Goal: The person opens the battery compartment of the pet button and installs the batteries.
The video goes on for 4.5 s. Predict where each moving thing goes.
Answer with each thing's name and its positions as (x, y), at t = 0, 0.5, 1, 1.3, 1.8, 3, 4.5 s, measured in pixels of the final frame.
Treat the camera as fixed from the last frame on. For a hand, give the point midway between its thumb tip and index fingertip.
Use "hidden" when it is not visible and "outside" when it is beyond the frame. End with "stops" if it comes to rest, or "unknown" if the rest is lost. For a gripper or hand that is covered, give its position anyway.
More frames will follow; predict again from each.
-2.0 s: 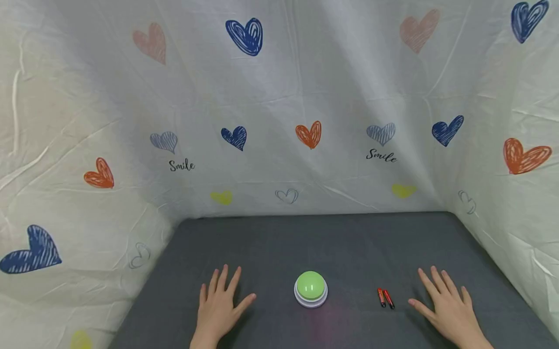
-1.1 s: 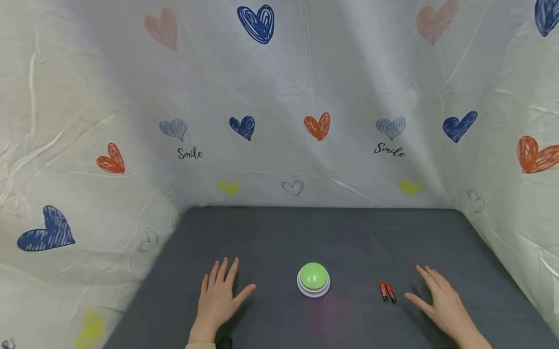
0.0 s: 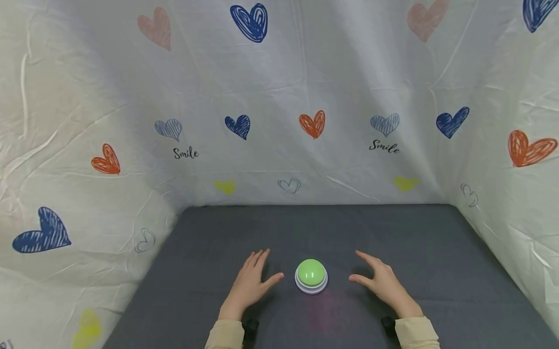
green and white pet button: (311, 276) (311, 276) (311, 276) (311, 276) (311, 275) (311, 270) (304, 250)
left hand: (259, 258) (273, 260) (282, 265) (288, 268) (293, 270) (295, 265) (287, 245)
right hand: (334, 261) (317, 264) (307, 267) (304, 269) (302, 271) (301, 265) (315, 248)

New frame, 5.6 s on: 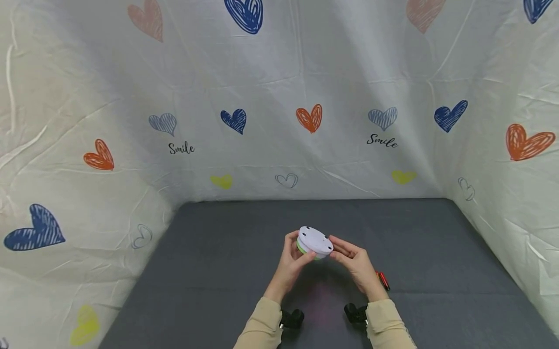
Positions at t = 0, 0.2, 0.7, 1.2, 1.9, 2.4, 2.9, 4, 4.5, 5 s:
green and white pet button: (314, 243) (313, 246) (311, 250) (311, 253) (310, 256) (308, 255) (307, 254) (309, 256) (309, 256) (314, 264)
white battery cover: (314, 245) (313, 248) (311, 256) (312, 260) (311, 264) (309, 262) (308, 262) (311, 260) (311, 261) (316, 263)
left hand: (292, 240) (290, 245) (288, 251) (290, 252) (293, 253) (292, 252) (292, 251) (294, 252) (295, 253) (298, 260)
right hand: (313, 244) (312, 245) (309, 248) (309, 249) (309, 251) (301, 259) (295, 262) (297, 264) (297, 264) (301, 257)

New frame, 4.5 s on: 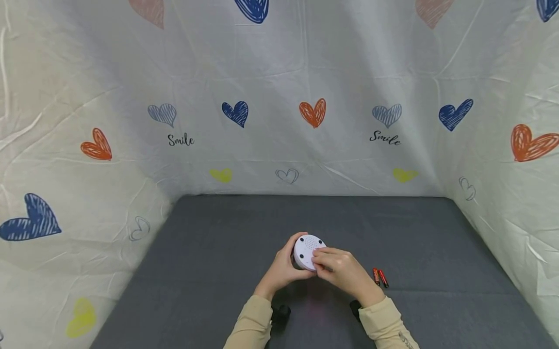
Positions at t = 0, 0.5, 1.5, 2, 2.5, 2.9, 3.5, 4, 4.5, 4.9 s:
white battery cover: (312, 258) (316, 260) (314, 256) (312, 256) (355, 246) (389, 251) (417, 262) stops
right hand: (298, 261) (302, 254) (300, 254) (298, 257) (338, 247) (370, 249) (397, 260) (398, 265) (397, 264) (386, 255)

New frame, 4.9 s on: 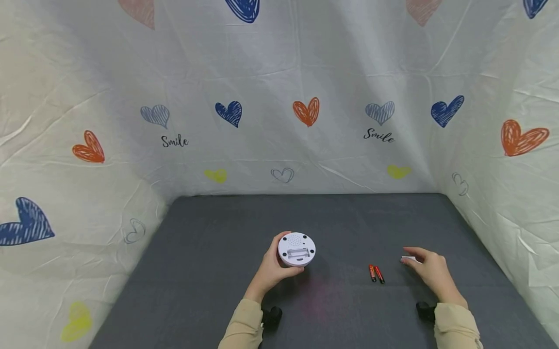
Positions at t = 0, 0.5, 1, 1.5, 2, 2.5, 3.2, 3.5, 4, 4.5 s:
green and white pet button: (297, 250) (297, 250) (298, 250) (298, 250) (297, 251) (296, 248) (303, 249) (306, 250) stops
red and black battery: (379, 274) (379, 274) (378, 273) (376, 270) (377, 269) (378, 269) (348, 242) (332, 242) (316, 245) (312, 254)
right hand: (382, 252) (359, 261) (355, 266) (355, 268) (358, 269) (358, 268) (329, 243) (314, 242) (299, 245) (295, 253)

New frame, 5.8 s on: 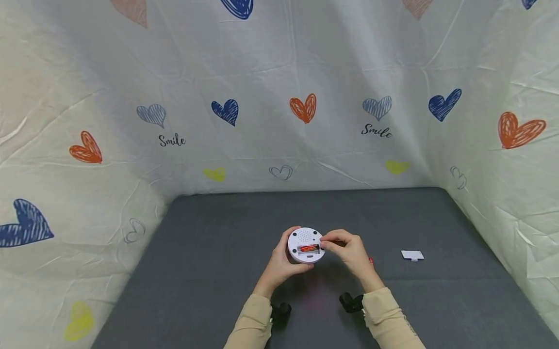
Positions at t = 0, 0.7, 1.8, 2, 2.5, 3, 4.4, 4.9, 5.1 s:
right hand: (304, 240) (304, 243) (306, 248) (307, 249) (308, 248) (307, 248) (353, 253) (352, 260) (352, 261)

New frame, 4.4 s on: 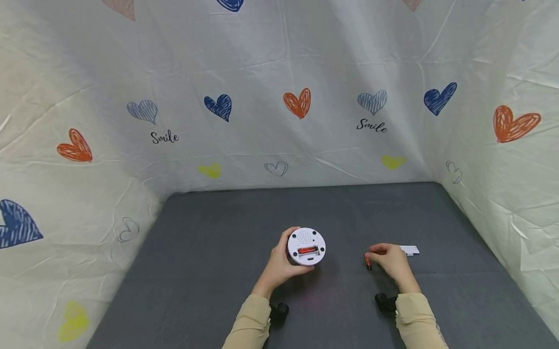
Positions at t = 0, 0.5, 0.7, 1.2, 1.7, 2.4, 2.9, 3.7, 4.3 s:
red and black battery: (368, 262) (367, 260) (366, 259) (367, 258) (350, 251) (332, 240) (326, 244) (312, 255) (309, 255)
right hand: (349, 250) (348, 256) (348, 257) (348, 257) (330, 248) (314, 235) (307, 238) (296, 251) (294, 252)

